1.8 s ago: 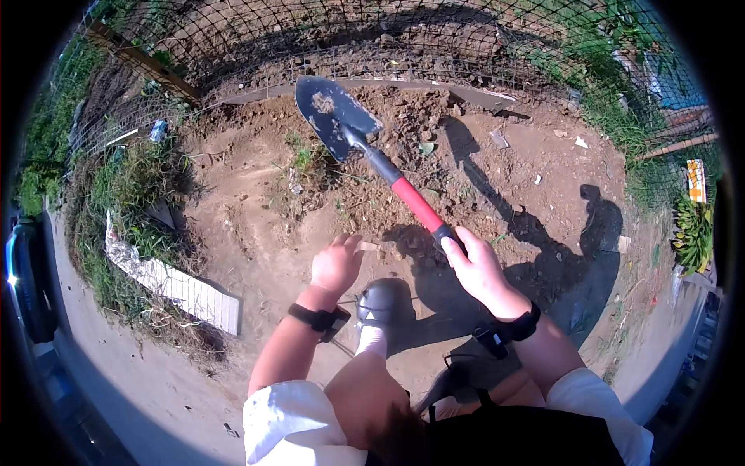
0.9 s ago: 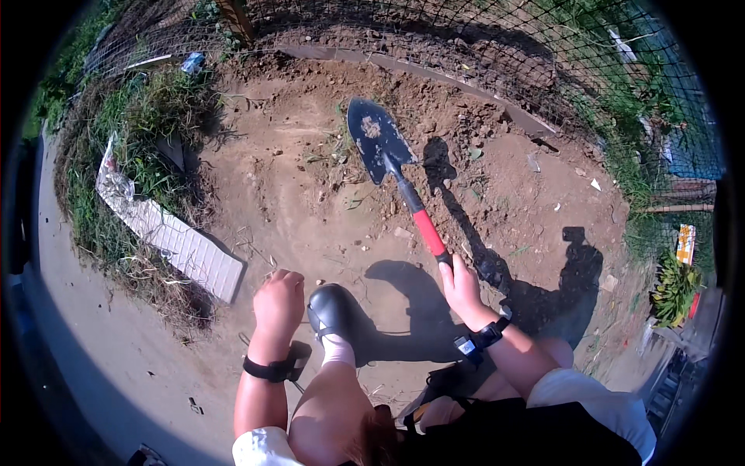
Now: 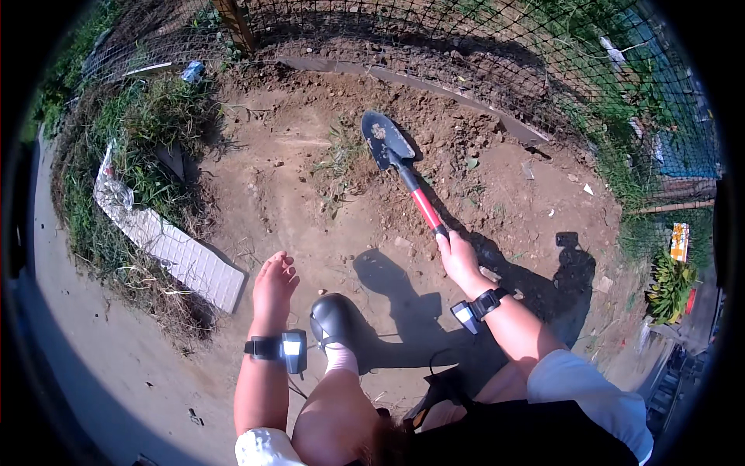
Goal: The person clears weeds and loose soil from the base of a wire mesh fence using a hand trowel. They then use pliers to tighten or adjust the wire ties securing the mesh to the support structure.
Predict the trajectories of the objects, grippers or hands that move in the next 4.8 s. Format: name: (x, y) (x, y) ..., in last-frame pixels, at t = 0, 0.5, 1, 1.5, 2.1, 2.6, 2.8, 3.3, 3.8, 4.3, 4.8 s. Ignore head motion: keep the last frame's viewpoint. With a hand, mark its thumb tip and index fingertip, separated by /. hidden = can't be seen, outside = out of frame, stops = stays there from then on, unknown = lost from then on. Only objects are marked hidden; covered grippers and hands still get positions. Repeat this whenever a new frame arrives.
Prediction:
small shovel with red handle: (407, 178) (411, 177) (405, 173) (388, 121) (405, 137) (390, 147) (373, 147) (398, 144) (382, 162) (392, 171) (450, 190)
clump of green weeds: (343, 151) (343, 151) (333, 124) (335, 114) (335, 114) (332, 115) (325, 119) (340, 122) (323, 128) (307, 143) (330, 134)
left hand: (278, 254)/(283, 250) (284, 244)/(290, 240) (280, 246)/(285, 242) (277, 249)/(283, 244) (275, 251)/(282, 246) (276, 247)/(283, 250) (275, 249)/(280, 252) (275, 246)/(278, 244) (281, 235)/(284, 233) (302, 215)/(285, 205) (328, 142)/(329, 135)
right hand: (434, 233)/(443, 239) (448, 239)/(458, 223) (442, 234)/(453, 210) (425, 206)/(434, 182) (426, 204)/(434, 187) (418, 209)/(428, 190) (406, 208)/(414, 190) (419, 205)/(429, 188) (412, 232)/(418, 212) (433, 242)/(441, 221) (470, 266)/(478, 252)

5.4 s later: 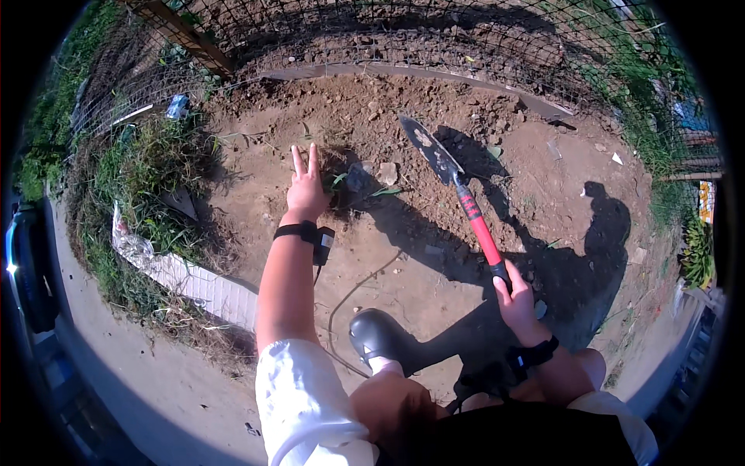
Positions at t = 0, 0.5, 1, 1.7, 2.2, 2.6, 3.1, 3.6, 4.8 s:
small shovel with red handle: (464, 196) (475, 204) (456, 205) (448, 218) (472, 223) (463, 227) (466, 228) (552, 188) (533, 161)
clump of green weeds: (329, 175) (304, 139) (236, 195) (164, 166) hidden hidden hidden hidden hidden
crumpled gray wrapper: (356, 177) (356, 177) (356, 177) (356, 177) (334, 140) (284, 142) (230, 146) (251, 135) (251, 135)
left hand: (322, 187)/(314, 141) (306, 156)/(309, 144) (236, 204)/(224, 189) (309, 211)/(304, 197) (347, 159)/(339, 151) (386, 183)/(384, 165) (222, 171)/(206, 177) (330, 223)/(337, 214) (352, 216)/(352, 210)
right hand: (499, 280)/(504, 262) (499, 284)/(505, 268) (492, 285)/(495, 271) (483, 290)/(486, 279) (497, 300)/(498, 291) (492, 304)/(495, 288) (489, 300)/(492, 297) (563, 262)/(567, 248) (540, 241)/(551, 219)

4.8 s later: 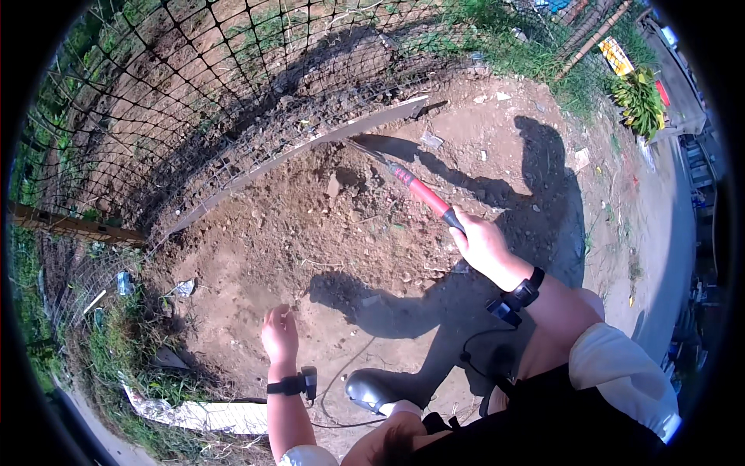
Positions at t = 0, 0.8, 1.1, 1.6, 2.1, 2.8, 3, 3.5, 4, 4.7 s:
small shovel with red handle: (402, 174) (447, 111) (457, 104) (436, 98) (466, 95) (424, 98) (413, 100) (373, 143) (341, 145) (435, 115)
left hand: (290, 311)/(288, 307) (246, 246)/(249, 238) (259, 237)/(253, 226) (310, 229)/(295, 224) (337, 215)/(327, 205) (321, 201)/(312, 194) (313, 211)/(303, 206) (269, 215)/(260, 207) (255, 239)/(239, 232) (241, 231)/(230, 218)
right hand: (452, 238)/(451, 210) (511, 150)/(516, 139) (513, 130)/(508, 116) (483, 119)/(474, 106) (522, 119)/(517, 107) (479, 121)/(470, 108) (467, 127)/(461, 115) (448, 150)/(440, 135) (412, 165)/(405, 150) (501, 143)/(496, 132)

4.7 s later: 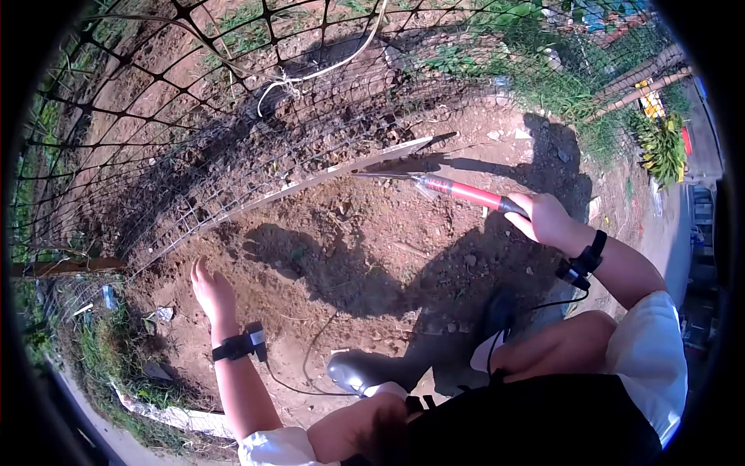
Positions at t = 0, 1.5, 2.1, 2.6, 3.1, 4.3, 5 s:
small shovel with red handle: (435, 184) (392, 269) (392, 269) (392, 269) (392, 269) (430, 231) (459, 208)
long wooden board: (291, 189) (307, 181) (309, 180) (307, 183) (304, 181) (275, 192) (275, 192)
left hand: (212, 267)/(201, 252) (342, 177)/(330, 165) (333, 169)/(323, 168) (335, 171)/(324, 171) (339, 165)/(328, 166) (277, 274)/(264, 259) (174, 325)/(162, 332)
right hand: (508, 216)/(506, 201) (411, 152)/(416, 141) (408, 138)/(410, 144) (409, 140)/(408, 147) (416, 153)/(425, 146) (495, 256)/(496, 242) (514, 224)/(524, 218)

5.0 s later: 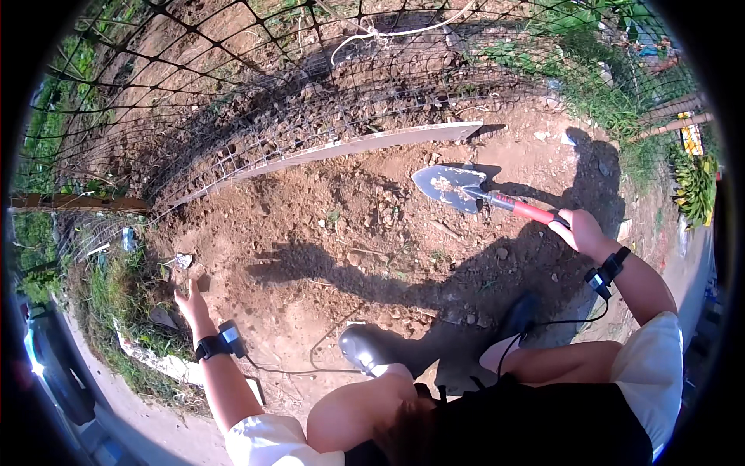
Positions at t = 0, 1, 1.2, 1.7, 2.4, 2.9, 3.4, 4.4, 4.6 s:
small shovel with red handle: (501, 200) (370, 224) (371, 227) (335, 190) (514, 271) (393, 251) (373, 199) (455, 252) (407, 228)
silver wire mesh: (285, 135) (287, 121) (280, 119) (275, 127) (279, 131) (272, 144) (279, 138) (271, 137) (267, 149)
left hand: (193, 271)/(180, 277) (290, 125)/(280, 123) (273, 136)/(271, 133) (270, 197)/(270, 176) (270, 198)/(268, 195) (278, 218)/(281, 217) (264, 206)/(265, 204) (268, 203)/(267, 203) (270, 199)/(262, 198)
right hand: (551, 226)/(561, 223) (421, 239)/(435, 229) (420, 245)/(437, 238) (394, 227)/(416, 237) (567, 272)/(580, 261) (443, 260)/(460, 250) (421, 224)/(437, 231) (499, 256)/(513, 251) (450, 239)/(467, 236)

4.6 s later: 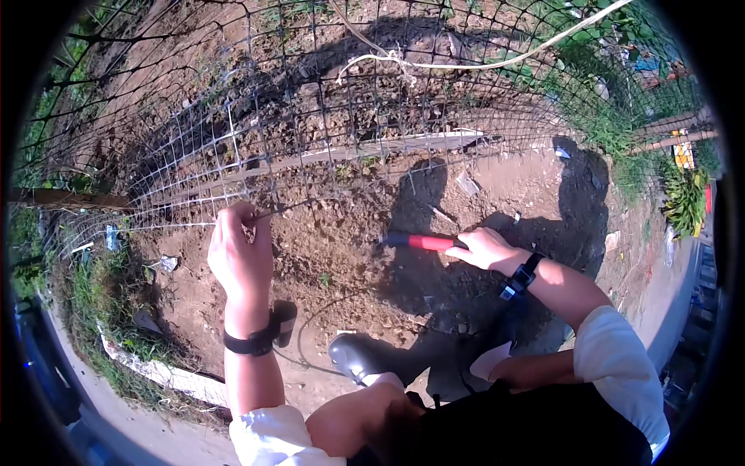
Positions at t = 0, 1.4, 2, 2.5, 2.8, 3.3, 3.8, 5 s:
small shovel with red handle: (398, 239) (378, 270) (303, 198) (449, 276) (423, 238) (362, 195) (308, 228) (319, 206)
silver wire mesh: (254, 151) (246, 165) (225, 154) (245, 158) (248, 161) (253, 151) (221, 144) (217, 164)
left hand: (259, 209)/(250, 209) (258, 229)/(260, 223) (258, 232)/(262, 227) (261, 220)/(255, 216) (270, 216)/(261, 206) (254, 218)/(249, 212) (265, 204)/(260, 194) (268, 247)/(276, 246)
right hand: (444, 251)/(460, 248) (420, 275)/(443, 271) (364, 216)/(381, 221) (503, 280)/(515, 269) (472, 244)/(491, 238) (413, 208)/(433, 207) (369, 241)/(389, 235) (354, 213)/(368, 203)

